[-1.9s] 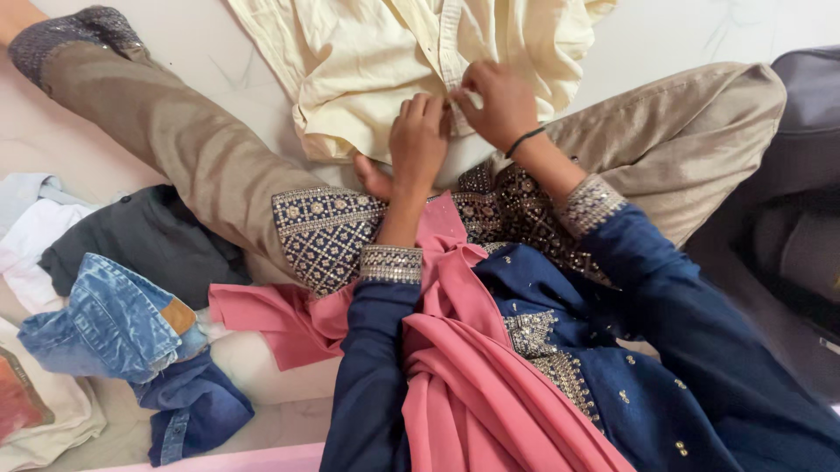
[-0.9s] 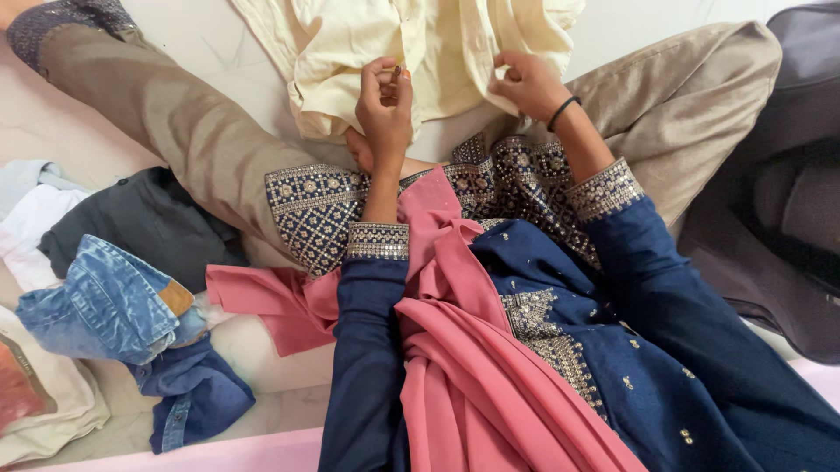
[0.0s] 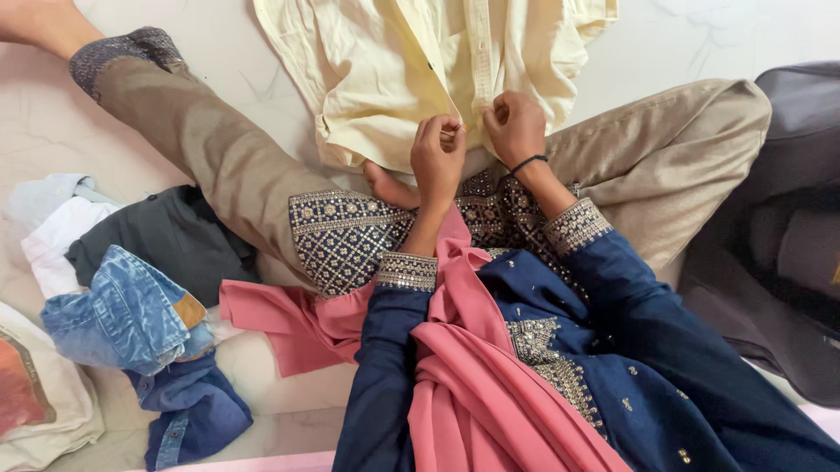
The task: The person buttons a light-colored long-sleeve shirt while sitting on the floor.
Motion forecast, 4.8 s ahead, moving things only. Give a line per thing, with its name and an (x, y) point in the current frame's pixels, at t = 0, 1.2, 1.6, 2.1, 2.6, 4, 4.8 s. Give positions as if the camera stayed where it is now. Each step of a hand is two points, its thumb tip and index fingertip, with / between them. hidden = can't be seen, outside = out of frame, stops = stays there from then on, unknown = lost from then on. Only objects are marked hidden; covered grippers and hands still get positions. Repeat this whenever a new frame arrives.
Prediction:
pale yellow long-sleeve shirt: (433, 55) (439, 73) (438, 90) (443, 88) (437, 86) (396, 136) (420, 72)
left hand: (462, 129)/(455, 123) (465, 126)/(462, 117) (463, 129)/(464, 121) (462, 133)/(460, 128) (456, 133)/(450, 132) (447, 102)/(445, 99) (457, 92)/(450, 91)
right hand: (486, 110)/(496, 111) (474, 123)/(483, 124) (475, 128)/(471, 125) (481, 127)/(474, 132) (465, 136)/(467, 131) (467, 96)/(486, 112) (482, 86)/(489, 79)

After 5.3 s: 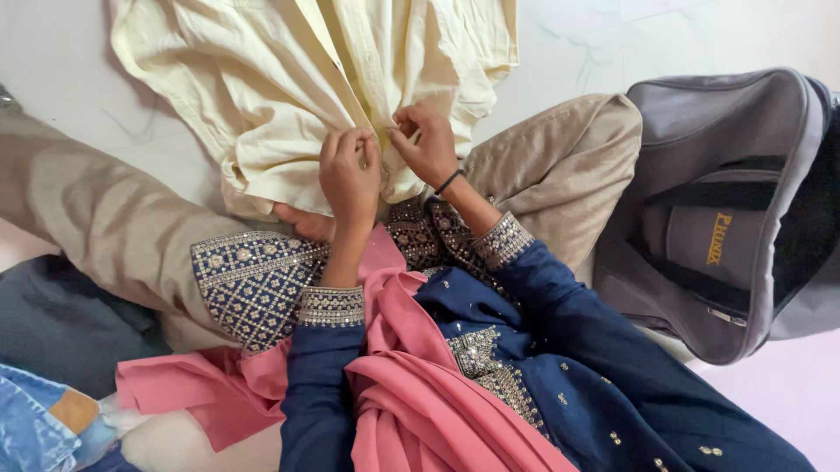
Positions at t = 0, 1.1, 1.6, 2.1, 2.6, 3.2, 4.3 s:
pale yellow long-sleeve shirt: (328, 72) (376, 80) (354, 37) outside (353, 7) outside outside
left hand: (371, 140)/(368, 132) (375, 146)/(372, 138) (346, 130)/(341, 114) outside (109, 49)/(129, 30) (377, 155)/(373, 142) (327, 132)/(320, 136)
right hand: (389, 130)/(395, 123) (386, 137)/(386, 138) (376, 138)/(376, 141) (378, 131)/(382, 139) (377, 136)/(379, 142) (376, 141)/(377, 141) (393, 121)/(397, 123)

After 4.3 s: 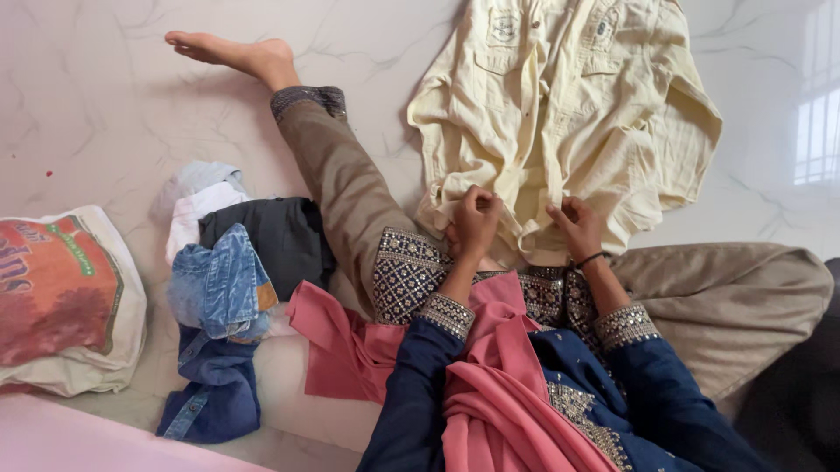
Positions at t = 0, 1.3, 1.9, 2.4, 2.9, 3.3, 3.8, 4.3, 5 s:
pale yellow long-sleeve shirt: (564, 105) (559, 122) (567, 128) (555, 137) (533, 165) (520, 183) (509, 195) (528, 181) (530, 171)
left hand: (498, 195)/(492, 197) (530, 219)/(530, 212) (527, 222)/(527, 215) (520, 221)/(518, 222) (514, 218)/(507, 213) (560, 270)/(557, 239) (585, 378)/(625, 415) (619, 411)/(651, 432) (633, 405)/(657, 408)
right hand: (550, 207)/(553, 211) (539, 218)/(534, 218) (532, 224)/(530, 221) (524, 227)/(530, 224) (527, 220)/(526, 220) (522, 229)/(523, 231) stops

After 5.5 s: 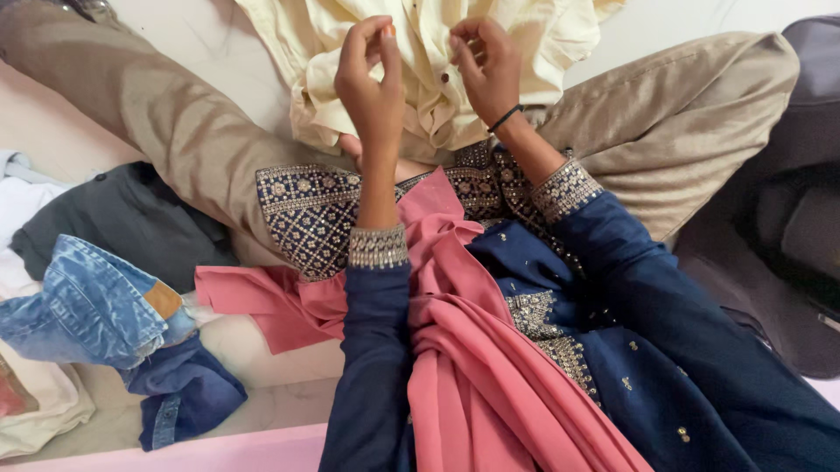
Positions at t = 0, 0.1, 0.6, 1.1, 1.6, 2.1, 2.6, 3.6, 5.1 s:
pale yellow long-sleeve shirt: (423, 46) (423, 46) (435, 67) (442, 61) (431, 50) (432, 48) outside outside outside
left hand: (391, 31)/(390, 19) (400, 27)/(398, 16) (411, 37)/(405, 44) (428, 41)/(422, 37) (424, 36)/(414, 42) (425, 36)/(416, 32) (438, 39)/(435, 28) (443, 60)/(437, 46) (435, 62)/(432, 48)
right hand: (452, 38)/(453, 36) (439, 20)/(443, 17) (467, 29)/(465, 46) (449, 43)/(458, 57) (445, 48)/(446, 57) (447, 32)/(447, 24) (452, 31)/(456, 21) (452, 53)/(451, 48) (451, 51)/(446, 49)

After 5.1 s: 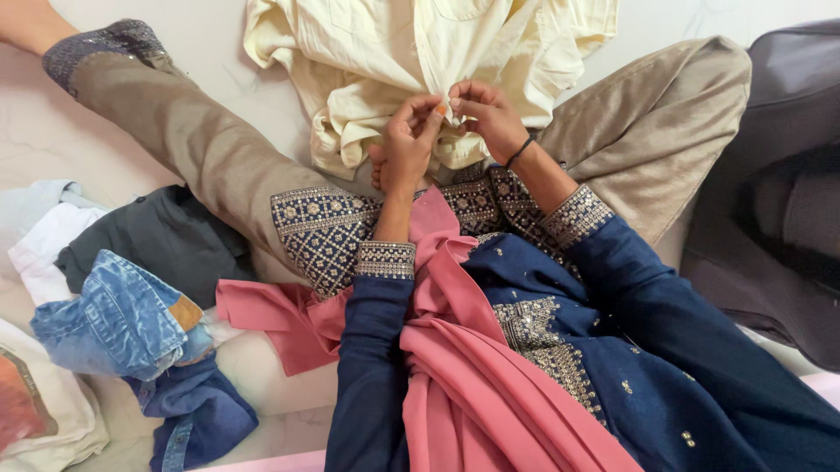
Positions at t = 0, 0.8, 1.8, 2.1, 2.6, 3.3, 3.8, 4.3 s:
pale yellow long-sleeve shirt: (430, 50) (440, 30) outside outside outside outside (445, 1) (440, 2)
left hand: (442, 109)/(439, 98) (448, 119)/(438, 111) (449, 121)/(444, 115) (454, 123)/(450, 115) (457, 128)/(456, 119) stops
right hand: (456, 100)/(452, 98) (455, 118)/(455, 110) (456, 116)/(456, 114) (460, 115)/(460, 106) (464, 108)/(458, 104) (457, 105)/(456, 105) (461, 115)/(456, 113) (458, 117)/(458, 115)

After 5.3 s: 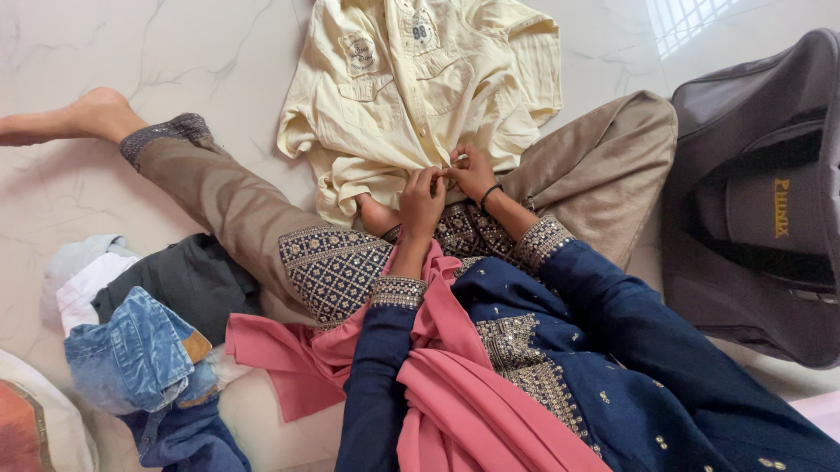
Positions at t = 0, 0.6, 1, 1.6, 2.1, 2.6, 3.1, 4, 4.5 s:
pale yellow long-sleeve shirt: (420, 89) (419, 86) (423, 89) (423, 89) (421, 90) (422, 87) (421, 89) (417, 102) (415, 106)
left hand: (440, 178)/(438, 171) (436, 176)/(434, 170) (435, 177)/(433, 170) (434, 177)/(433, 170) (435, 176)/(433, 170) (434, 174)/(431, 169) (430, 173)/(428, 174) (430, 171)/(426, 165) (453, 174)/(451, 161)
right hand: (445, 172)/(453, 158) (452, 168)/(448, 158) (443, 175)/(446, 161) (437, 173)/(442, 167) (440, 173)/(446, 165) (442, 174)/(440, 164) (438, 177)/(440, 173) (442, 175)/(439, 177) (434, 123)/(439, 121)

